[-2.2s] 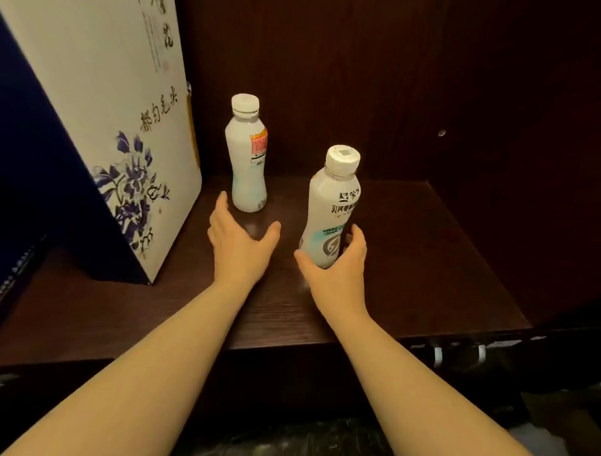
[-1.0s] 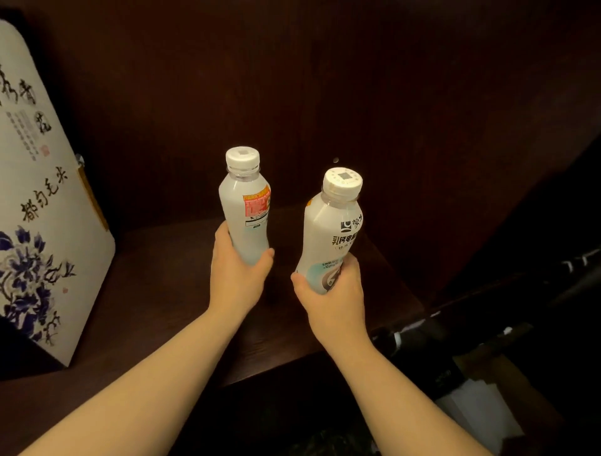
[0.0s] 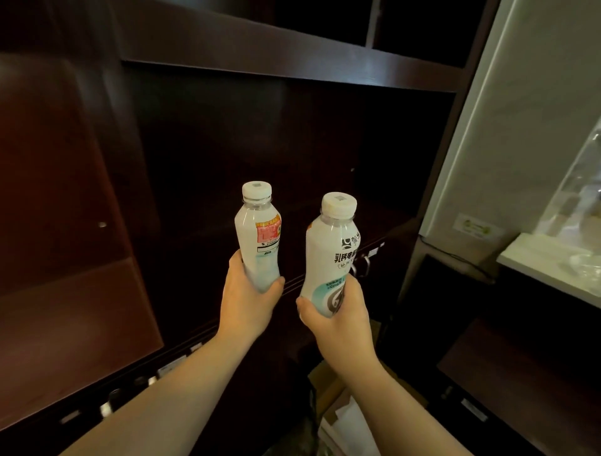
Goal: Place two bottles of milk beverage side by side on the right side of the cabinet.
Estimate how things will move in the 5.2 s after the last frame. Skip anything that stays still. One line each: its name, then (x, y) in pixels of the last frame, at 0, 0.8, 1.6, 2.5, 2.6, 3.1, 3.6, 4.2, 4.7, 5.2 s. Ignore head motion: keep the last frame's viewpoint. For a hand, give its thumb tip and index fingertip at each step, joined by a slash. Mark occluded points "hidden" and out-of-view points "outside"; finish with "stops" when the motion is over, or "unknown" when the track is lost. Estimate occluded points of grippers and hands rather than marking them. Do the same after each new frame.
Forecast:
white milk drink bottle: (259, 239) (311, 203) (306, 216) (303, 215) (308, 216) (310, 217) (312, 218) (314, 219) (316, 220) (323, 226)
white milk drink bottle: (332, 257) (349, 203) (334, 215) (334, 215) (334, 214) (334, 214) (334, 215) (333, 215) (331, 216) (338, 222)
left hand: (284, 280)/(252, 248) (323, 228)/(303, 211) (315, 235)/(297, 224) (316, 235)/(294, 224) (320, 237)/(297, 227) (323, 238)/(300, 226) (321, 241)/(304, 230) (323, 242)/(303, 230) (325, 245)/(305, 234) (332, 251)/(312, 241)
right hand: (298, 302)/(321, 273) (332, 226)/(346, 212) (326, 235)/(333, 226) (325, 236)/(332, 225) (325, 236)/(332, 224) (325, 236)/(333, 223) (329, 239)/(334, 220) (328, 239)/(333, 224) (328, 240)/(330, 226) (335, 247)/(335, 230)

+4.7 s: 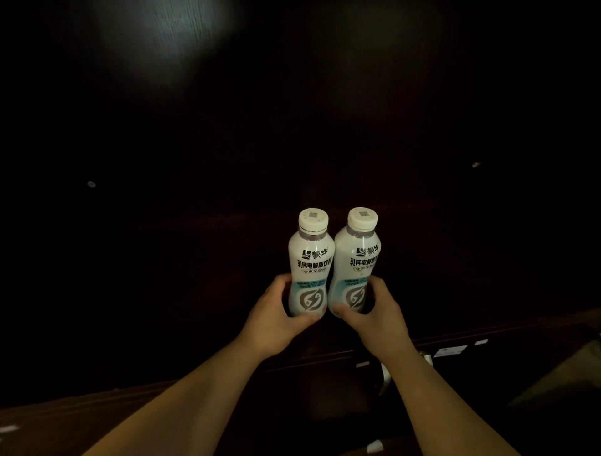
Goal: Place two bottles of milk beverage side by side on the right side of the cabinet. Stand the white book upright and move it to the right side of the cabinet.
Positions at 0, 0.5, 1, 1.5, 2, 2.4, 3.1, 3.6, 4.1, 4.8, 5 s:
white milk drink bottle: (311, 264) (312, 285) (313, 286) (314, 285) (314, 284) (314, 284) (314, 283) (316, 289) (316, 289) hidden hidden
white milk drink bottle: (355, 261) (360, 282) (362, 283) (363, 282) (363, 281) (362, 281) (363, 282) (364, 288) (364, 288) hidden hidden
left hand: (321, 316)/(299, 276) (322, 341)/(301, 297) (321, 342)/(296, 296) (319, 339)/(300, 298) (316, 343)/(298, 296) (315, 341)/(301, 304) (315, 344)/(297, 298) (289, 341)/(266, 300) outside unknown
right hand: (334, 307)/(356, 275) (340, 330)/(358, 292) (340, 333)/(365, 292) (340, 332)/(366, 294) (341, 334)/(368, 291) (342, 334)/(366, 298) (341, 336)/(368, 293) (335, 347)/(376, 315) outside outside outside

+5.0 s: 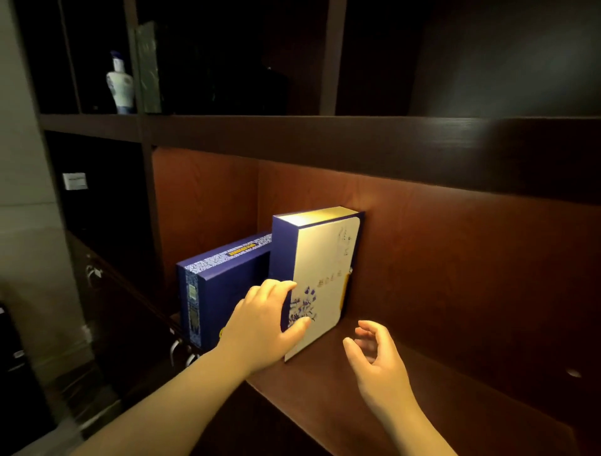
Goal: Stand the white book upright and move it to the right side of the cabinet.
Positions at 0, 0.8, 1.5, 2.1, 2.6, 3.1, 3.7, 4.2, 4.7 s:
white book-shaped floral tea box: (316, 277) (316, 277) (319, 271) (324, 279) (337, 290) (359, 304) (411, 346) (426, 361) (438, 370)
left hand: (308, 314)/(294, 278) (307, 253)/(269, 218) (302, 254)/(270, 220) (302, 254)/(274, 220) (293, 247)/(295, 229) (305, 252)/(314, 238) (347, 276)/(351, 257) (345, 301)/(353, 287) (349, 311)/(361, 299)
right hand: (344, 339)/(355, 322) (302, 272)/(313, 261) (358, 220)/(358, 226) (372, 229)/(370, 235) (395, 253)/(393, 256) (423, 275)/(417, 271) (500, 324)/(493, 324) (517, 387)/(517, 372) (535, 416)/(560, 412)

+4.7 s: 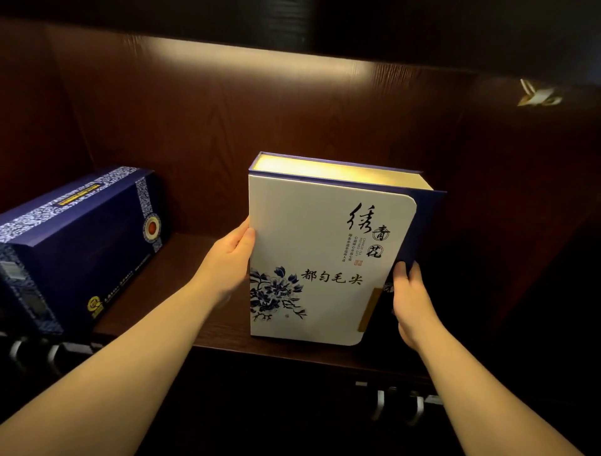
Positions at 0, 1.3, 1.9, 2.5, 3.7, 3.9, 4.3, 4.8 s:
white book-shaped floral tea box: (332, 256) (329, 260) (329, 260) (331, 261) (339, 262) stops
left hand: (254, 228)/(261, 213) (250, 229)/(262, 216) (248, 230)/(262, 219) (254, 239)/(261, 214) stops
right hand: (401, 260)/(411, 253) (401, 266)/(413, 261) (401, 267)/(410, 257) (405, 269)/(407, 257) (412, 271)/(419, 262) (413, 272)/(420, 265) stops

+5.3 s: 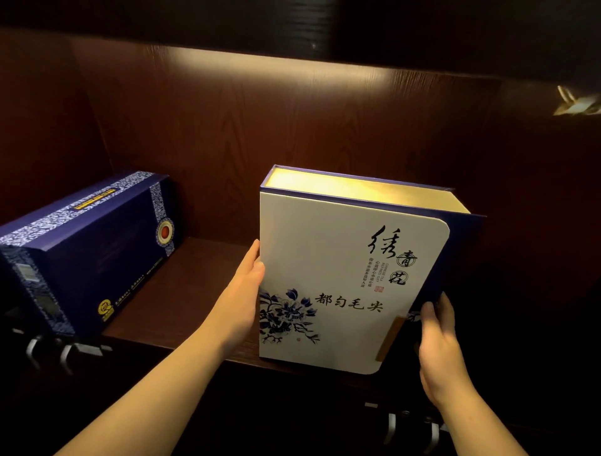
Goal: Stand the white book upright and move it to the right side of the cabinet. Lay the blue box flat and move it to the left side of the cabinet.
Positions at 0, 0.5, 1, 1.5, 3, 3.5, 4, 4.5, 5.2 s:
white book-shaped floral tea box: (354, 279) (319, 269) stops
blue box with patterned stripe: (96, 250) (96, 250) (96, 250) (96, 250) (127, 255) (119, 265) (131, 274) (143, 278) (157, 277)
left hand: (259, 254)/(259, 234) (212, 258)/(198, 228) (75, 248)/(50, 206) (73, 258)/(9, 222) (39, 236)/(27, 222) (44, 235)/(26, 220) (58, 239)/(43, 225) (70, 244)/(65, 230) (63, 229)/(80, 223)
right hand: (427, 301)/(441, 285) (369, 358)/(393, 366) (173, 249)/(193, 241) (159, 193)/(177, 188) (212, 223)/(226, 229) (212, 259)/(217, 239) (221, 277)/(219, 250) (220, 279)/(236, 253) (227, 286)/(241, 265)

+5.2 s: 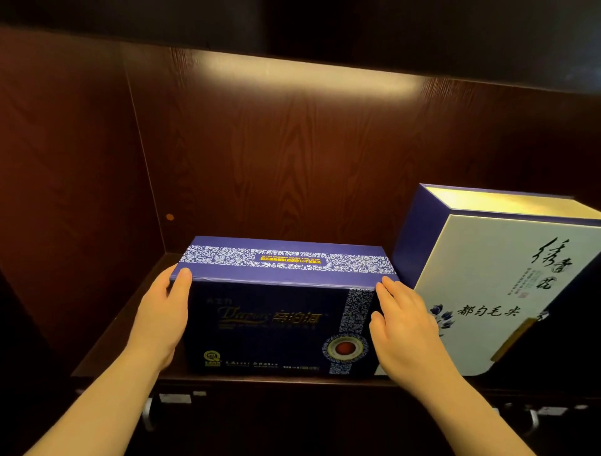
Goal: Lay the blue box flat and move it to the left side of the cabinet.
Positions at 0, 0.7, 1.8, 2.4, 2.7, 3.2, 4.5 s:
blue box with patterned stripe: (285, 308) (289, 308) (288, 308) (289, 309) (289, 308) (289, 307) (297, 310)
left hand: (182, 268)/(191, 259) (187, 253)/(187, 244) (187, 255)/(198, 248) (187, 256)/(200, 250) (188, 255)/(201, 247) (188, 254)/(201, 248) (294, 323)/(265, 296)
right hand: (378, 310)/(378, 286) (388, 291)/(378, 272) (319, 304)/(314, 239) (322, 303)/(312, 244) (322, 300)/(311, 244) (322, 300)/(312, 245) (373, 363)/(371, 309)

